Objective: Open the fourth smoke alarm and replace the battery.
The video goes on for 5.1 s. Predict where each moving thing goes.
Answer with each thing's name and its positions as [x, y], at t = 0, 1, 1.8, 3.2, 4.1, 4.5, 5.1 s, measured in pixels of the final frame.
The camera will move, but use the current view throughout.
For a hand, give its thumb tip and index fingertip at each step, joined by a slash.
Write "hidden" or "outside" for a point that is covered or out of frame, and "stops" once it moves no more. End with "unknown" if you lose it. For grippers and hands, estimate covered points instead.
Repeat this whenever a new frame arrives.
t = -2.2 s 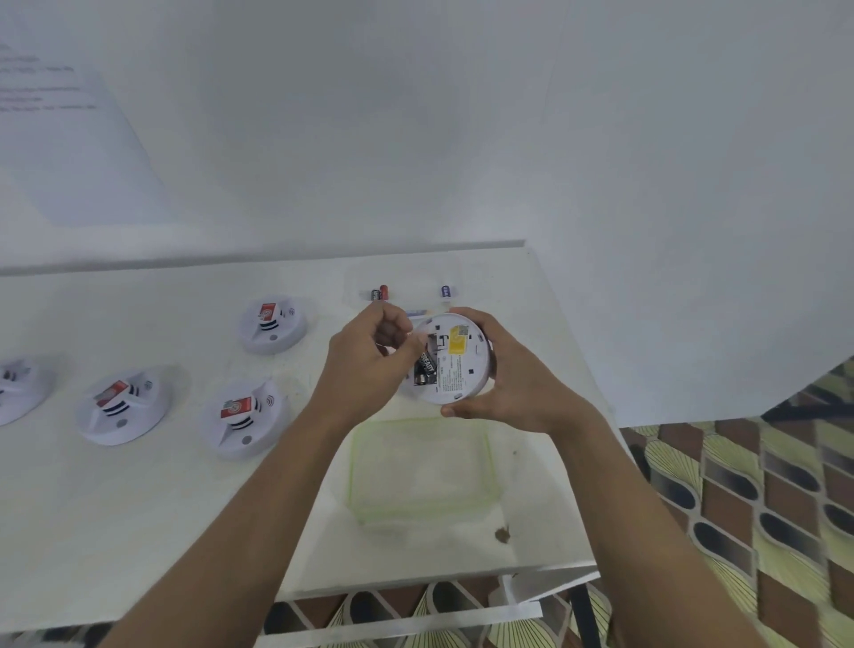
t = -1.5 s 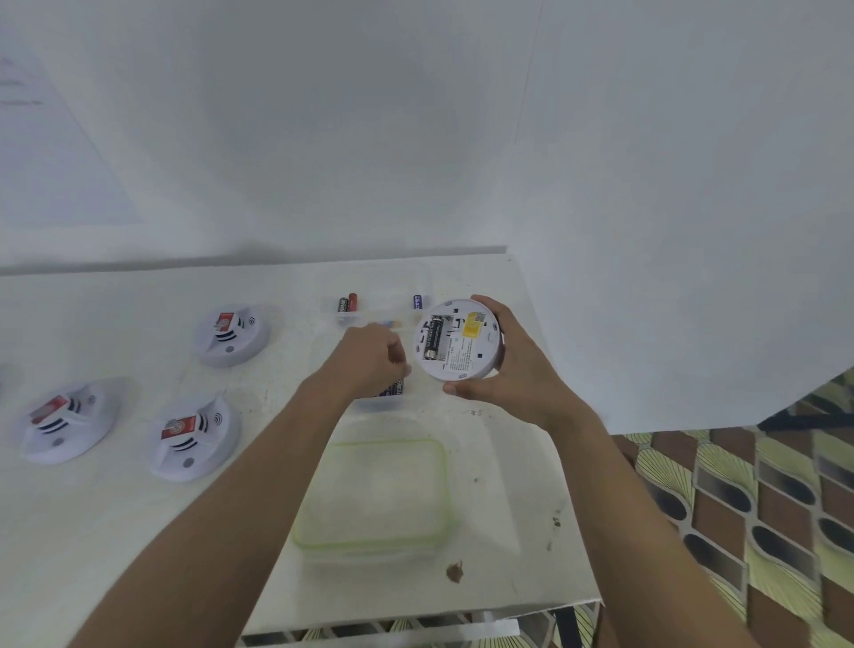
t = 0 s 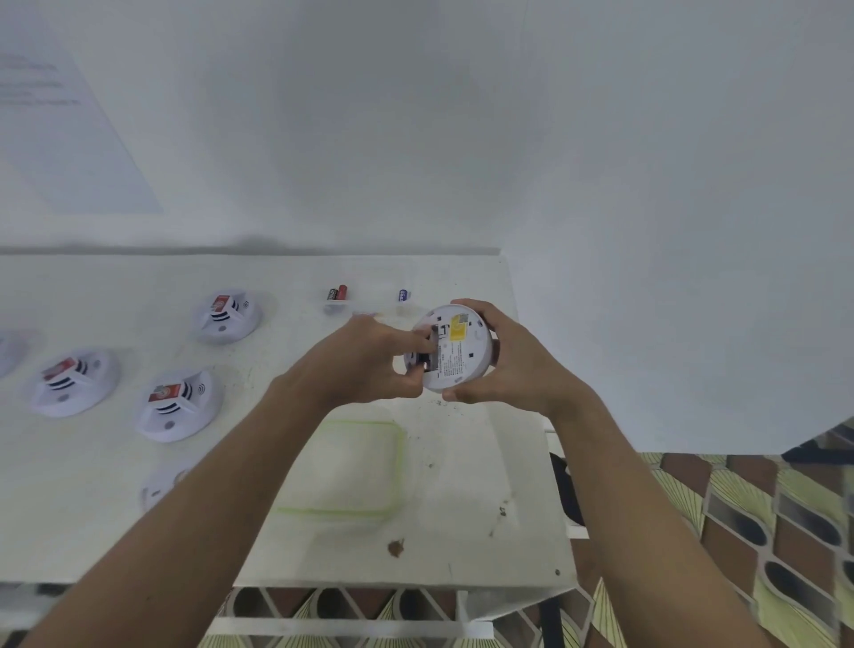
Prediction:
white round smoke alarm: [452, 347] [431, 345] [428, 305] [431, 278] [421, 281] [429, 288] [443, 286]
black battery: [431, 349] [399, 338] [375, 363] stops
blue and yellow battery: [360, 314] [360, 314] [360, 314] [371, 298] [397, 274] [408, 286] [431, 282]
left hand: [412, 371]/[430, 358] [374, 344]/[389, 328] [387, 353]/[373, 367] [381, 284]/[387, 284] [404, 251]/[404, 252] [405, 271]/[418, 271] [400, 273]/[401, 269]
right hand: [450, 399]/[448, 315] [421, 395]/[435, 311] [406, 345]/[445, 280] [409, 307]/[452, 257] [399, 321]/[432, 259] [407, 328]/[441, 265] [422, 320]/[459, 265]

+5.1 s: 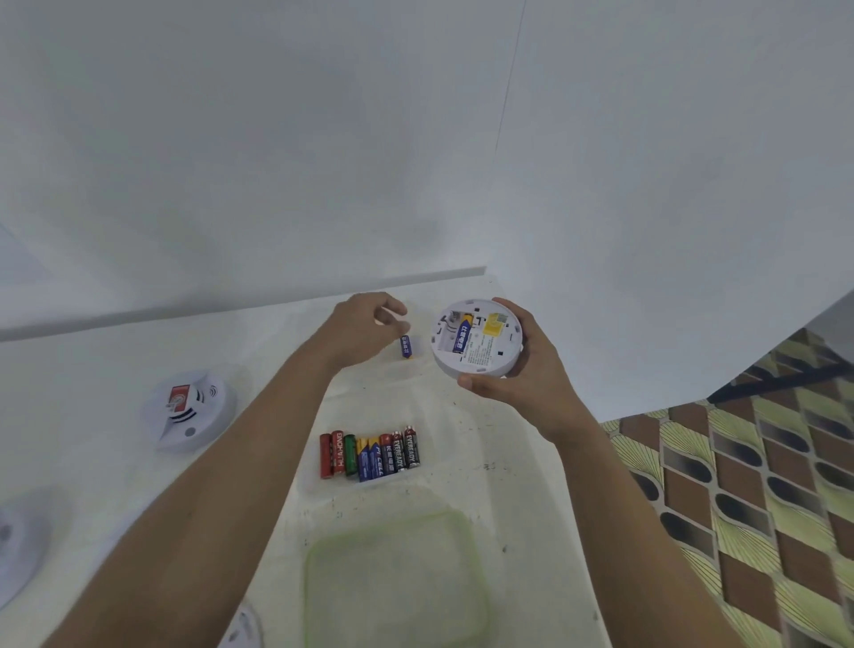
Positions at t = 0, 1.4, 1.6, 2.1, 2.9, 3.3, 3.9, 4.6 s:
white round smoke alarm: [478, 339] [478, 358] [492, 365] [517, 403] [396, 492] [273, 554] [191, 608] outside
white mounting plate: [242, 629] [242, 629] [242, 629] [242, 629] [242, 629] [242, 629] [161, 643] [124, 647]
blue and yellow battery: [462, 335] [458, 355] [470, 361] [489, 398] [374, 479] [256, 535] [183, 581] [139, 626]
blue and yellow battery: [406, 346] [437, 354] [454, 367] [486, 416] [360, 501] [220, 568] [129, 624] hidden
left hand: [407, 322]/[405, 315] [444, 361]/[452, 342] [456, 369]/[466, 348] [486, 420]/[502, 387] [328, 521]/[342, 476] [224, 642]/[217, 600] outside/[129, 641] outside
right hand: [463, 385]/[487, 311] [459, 409]/[490, 322] [471, 418]/[500, 328] [505, 469]/[517, 361] [390, 570]/[409, 434] outside/[300, 481] outside/[218, 547] outside/[160, 580]

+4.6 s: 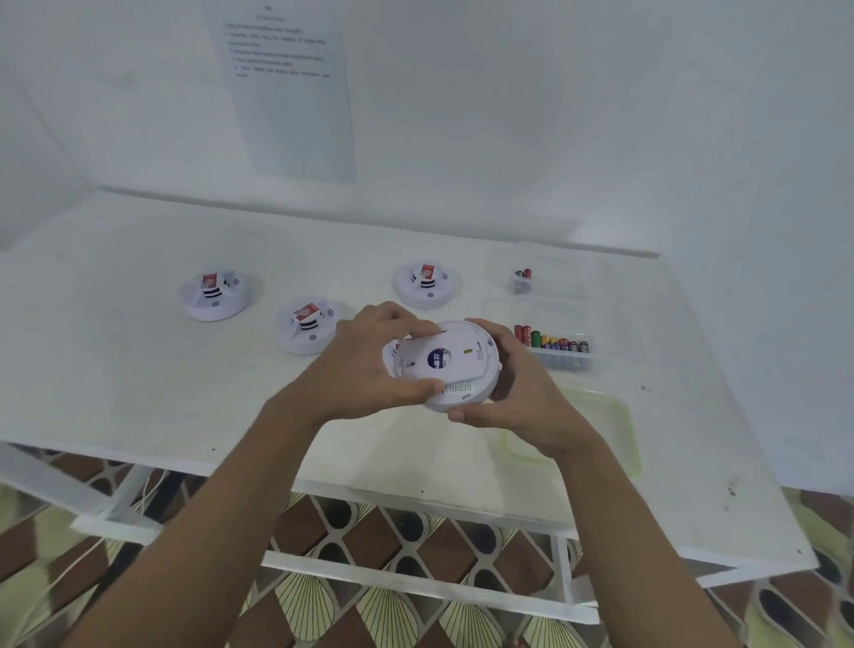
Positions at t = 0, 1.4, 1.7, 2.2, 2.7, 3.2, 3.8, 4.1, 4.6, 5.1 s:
white round smoke alarm: [456, 365] [455, 358] [459, 342] [436, 328] [428, 314] [423, 315] [426, 316] [427, 315] [409, 321] [333, 348]
white mounting plate: [439, 358] [447, 354] [456, 333] hidden hidden hidden hidden hidden hidden hidden
left hand: [444, 387]/[445, 331] [448, 379]/[455, 324] [415, 365]/[437, 326] [403, 318]/[398, 284] [426, 342]/[398, 275] [423, 346]/[389, 273] [426, 347]/[389, 272] [428, 346]/[392, 269] [402, 344]/[377, 278] [324, 369]/[300, 302]
right hand: [452, 420]/[460, 333] [459, 401]/[451, 323] [461, 368]/[460, 308] [480, 328]/[462, 317] [457, 327]/[463, 282] [448, 333]/[459, 281] [451, 334]/[462, 283] [452, 334]/[463, 283] [436, 338]/[447, 286] [360, 363]/[369, 313]

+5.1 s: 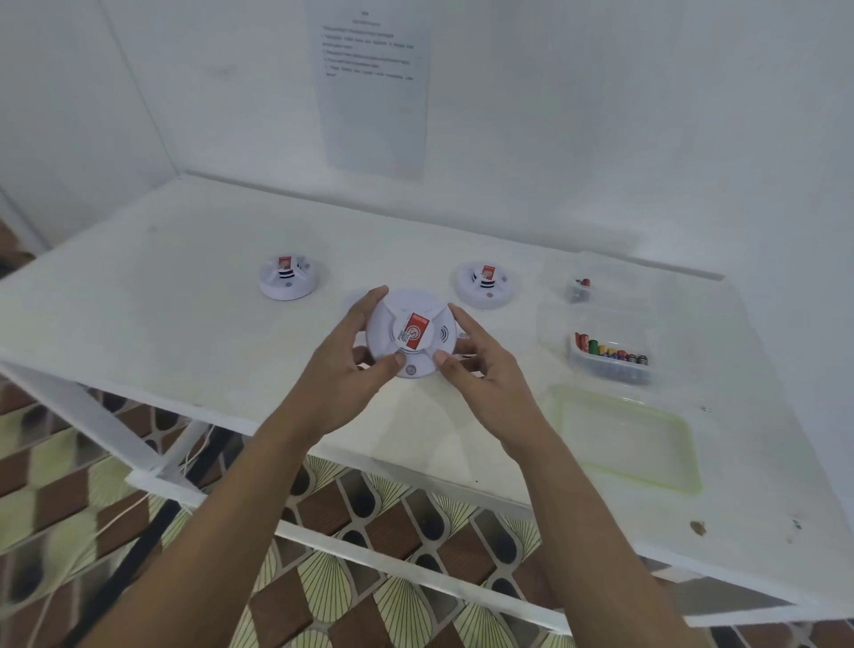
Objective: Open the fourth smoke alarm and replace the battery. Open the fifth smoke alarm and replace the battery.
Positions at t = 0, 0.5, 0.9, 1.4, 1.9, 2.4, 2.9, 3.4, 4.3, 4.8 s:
white round smoke alarm: [412, 333] [348, 349] [337, 335] [373, 288] [409, 258] [414, 255] [398, 247] [397, 258] stops
left hand: [404, 351]/[389, 286] [340, 370]/[322, 306] [327, 356]/[308, 294] [367, 305]/[348, 247] [407, 271]/[389, 218] [412, 265]/[396, 216] [393, 253]/[377, 218] [385, 258]/[383, 258] [246, 286]/[235, 273] [241, 288]/[236, 280]
right hand: [436, 350]/[446, 303] [373, 366]/[382, 321] [361, 352]/[370, 308] [398, 304]/[400, 264] [433, 271]/[433, 236] [438, 267]/[438, 233] [409, 262]/[421, 233] [396, 259]/[408, 270] [277, 298]/[285, 246] [272, 296]/[300, 252]

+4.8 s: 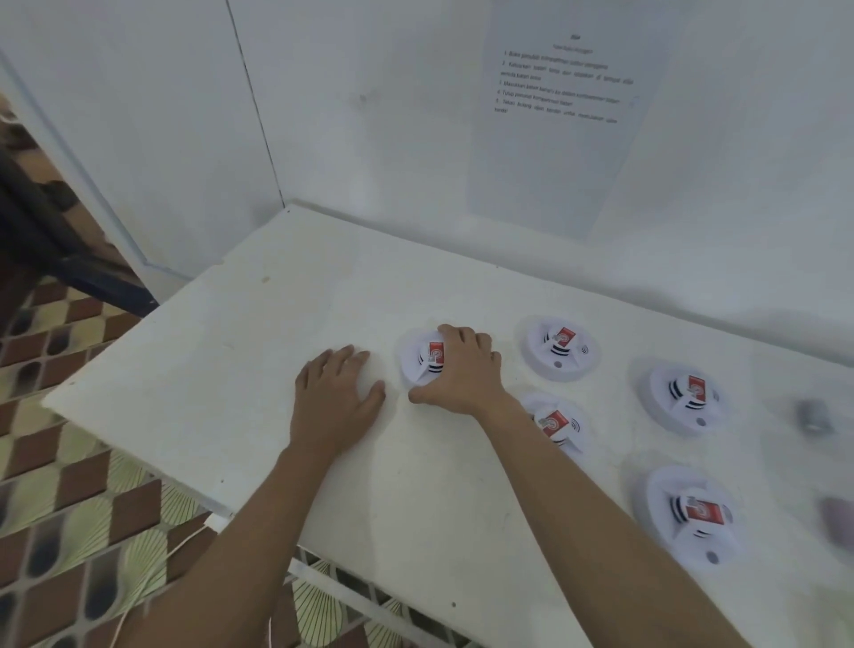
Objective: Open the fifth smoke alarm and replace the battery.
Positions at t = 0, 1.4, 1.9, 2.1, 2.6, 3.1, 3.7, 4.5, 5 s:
white round smoke alarm: [432, 359] outside outside outside outside outside outside outside outside
white mounting plate: hidden [837, 578] outside outside outside outside outside [638, 617] [639, 615]
left hand: [379, 385]/[363, 361] [852, 609]/[818, 535] outside outside outside outside outside [672, 644]/[630, 555] outside/[808, 642]
right hand: [410, 393]/[439, 330] outside/[826, 537] outside outside outside outside outside outside outside

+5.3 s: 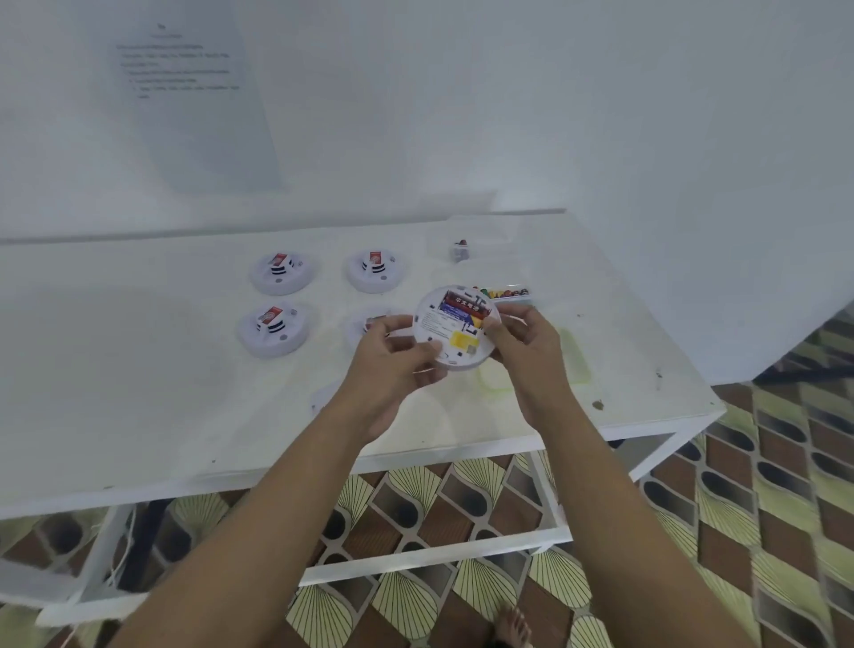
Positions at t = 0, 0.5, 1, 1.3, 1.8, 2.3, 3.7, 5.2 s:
white round smoke alarm: [456, 326] [514, 340] [537, 302] [548, 292] [558, 296] [563, 297] [597, 272] [622, 285]
blue and yellow battery: [460, 313] [503, 336] [524, 300] [534, 294] [545, 301] [553, 294] [554, 284] hidden
red battery: [464, 303] [492, 330] [516, 300] [527, 294] [539, 301] [542, 309] [579, 265] [613, 273]
left hand: [438, 347]/[418, 326] [491, 317]/[490, 313] [508, 295]/[524, 280] [518, 285]/[540, 273] [524, 283]/[545, 278] [558, 276]/[547, 276] [558, 252]/[563, 247] [611, 285]/[609, 267]
right hand: [487, 321]/[487, 314] [506, 298]/[502, 301] [545, 319]/[528, 272] [551, 334]/[541, 262] [564, 333]/[547, 263] [564, 337]/[556, 263] [587, 306]/[602, 251] [615, 323]/[623, 261]

